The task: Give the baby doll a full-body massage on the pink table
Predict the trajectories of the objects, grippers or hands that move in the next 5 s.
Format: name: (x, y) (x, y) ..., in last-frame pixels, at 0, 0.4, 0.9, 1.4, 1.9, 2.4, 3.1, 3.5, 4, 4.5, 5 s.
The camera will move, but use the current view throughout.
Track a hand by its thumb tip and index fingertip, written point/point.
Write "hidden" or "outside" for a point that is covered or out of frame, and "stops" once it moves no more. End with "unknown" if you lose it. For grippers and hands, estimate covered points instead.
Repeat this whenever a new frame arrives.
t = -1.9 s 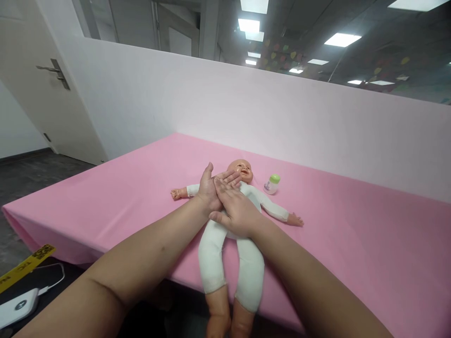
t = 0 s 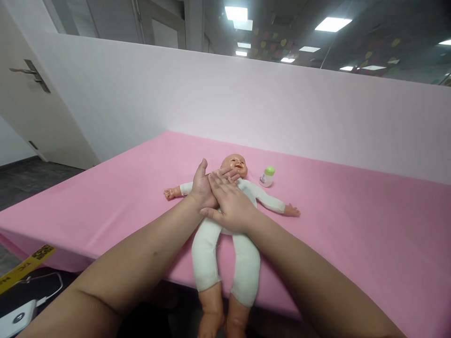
baby doll with white cloth body: (229, 211) (229, 211) (229, 211) (229, 211) (229, 211) (229, 211) (226, 211) (223, 206) (223, 204) (228, 199) (231, 203)
left hand: (207, 159)/(232, 165) (196, 155)/(218, 160) (206, 158)/(230, 165) (192, 154)/(214, 160) (200, 155)/(224, 162) (192, 152)/(216, 159) unknown
right hand: (199, 211)/(209, 176) (200, 214)/(209, 180) (198, 216)/(208, 176) (196, 224)/(204, 181) (195, 220)/(203, 178) (196, 218)/(203, 181) (221, 213)/(223, 180) (240, 251)/(223, 228) (232, 203)/(233, 184) (245, 193)/(242, 181) (241, 195)/(241, 183)

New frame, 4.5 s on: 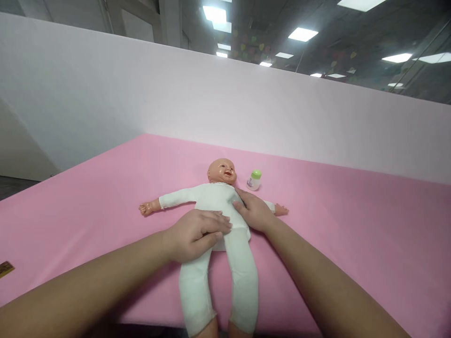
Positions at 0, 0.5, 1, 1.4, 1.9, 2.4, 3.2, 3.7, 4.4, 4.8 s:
left hand: (221, 233)/(238, 232) (225, 211)/(232, 193) (214, 195)/(215, 185) (213, 194)/(215, 185) (214, 196)/(216, 186) (205, 190)/(207, 191) (230, 208)/(234, 193) (214, 192)/(217, 184) (215, 194)/(218, 191) (215, 196)/(219, 186)
right hand: (235, 202)/(231, 188) (231, 203)/(230, 189) (233, 204)/(234, 190) (224, 267)/(209, 248) (221, 223)/(216, 200) (235, 200)/(231, 192) (237, 209)/(233, 190) (240, 211)/(234, 193) (220, 232)/(214, 202) (235, 203)/(233, 190)

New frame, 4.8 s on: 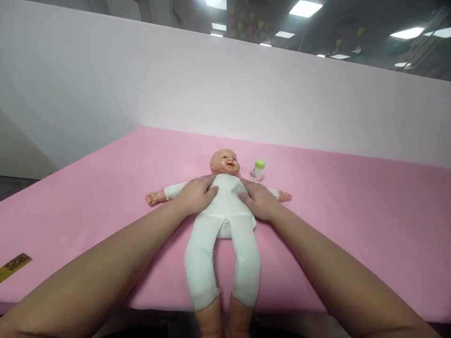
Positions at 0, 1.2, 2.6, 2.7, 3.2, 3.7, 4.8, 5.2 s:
left hand: (218, 186)/(221, 176) (226, 195)/(227, 179) (186, 194)/(188, 179) (173, 198)/(181, 181) (177, 178)/(168, 176) (169, 170)/(169, 168) stops
right hand: (239, 193)/(236, 180) (239, 191)/(236, 182) (255, 197)/(257, 198) (266, 207)/(260, 199) (273, 198)/(275, 194) (281, 183)/(278, 179) (276, 186)/(275, 183) (275, 182)/(275, 185)

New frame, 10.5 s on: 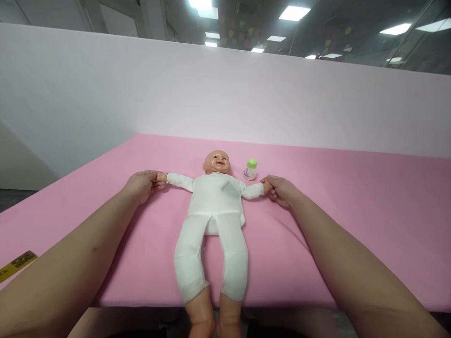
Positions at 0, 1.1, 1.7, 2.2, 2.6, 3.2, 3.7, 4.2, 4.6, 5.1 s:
left hand: (161, 174)/(163, 174) (196, 188)/(197, 178) (198, 189)/(200, 180) (181, 176)/(174, 174) (179, 172)/(174, 169) (198, 196)/(206, 196) (176, 173)/(174, 173) (190, 178)/(187, 175) (197, 197)/(201, 195) (192, 185)/(192, 178)
right hand: (265, 179)/(265, 183) (246, 186)/(244, 173) (242, 195)/(233, 182) (259, 183)/(263, 177) (256, 180)/(262, 169) (238, 201)/(227, 195) (260, 179)/(263, 173) (251, 183)/(254, 167) (236, 200)/(226, 196) (256, 177)/(256, 173)

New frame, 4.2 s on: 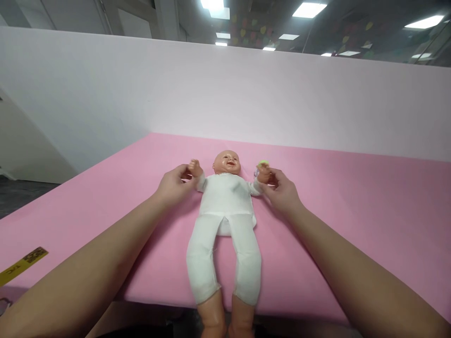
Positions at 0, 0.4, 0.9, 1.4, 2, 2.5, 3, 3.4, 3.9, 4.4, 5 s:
left hand: (201, 178)/(198, 174) (207, 196)/(212, 195) (202, 185)/(202, 177) (186, 173)/(185, 173) (210, 194)/(214, 191) (209, 189)/(209, 183) (185, 169)/(184, 172) (202, 179)/(203, 174) (209, 195)/(217, 193) (188, 172)/(185, 170) (198, 175)/(192, 171)
right hand: (263, 184)/(265, 168) (247, 202)/(236, 196) (267, 179)/(267, 174) (272, 183)/(282, 175) (249, 198)/(240, 195) (252, 191)/(251, 180) (277, 180)/(284, 175) (261, 184)/(262, 173) (246, 206)/(235, 204) (278, 177)/(284, 172) (275, 175)/(286, 165)

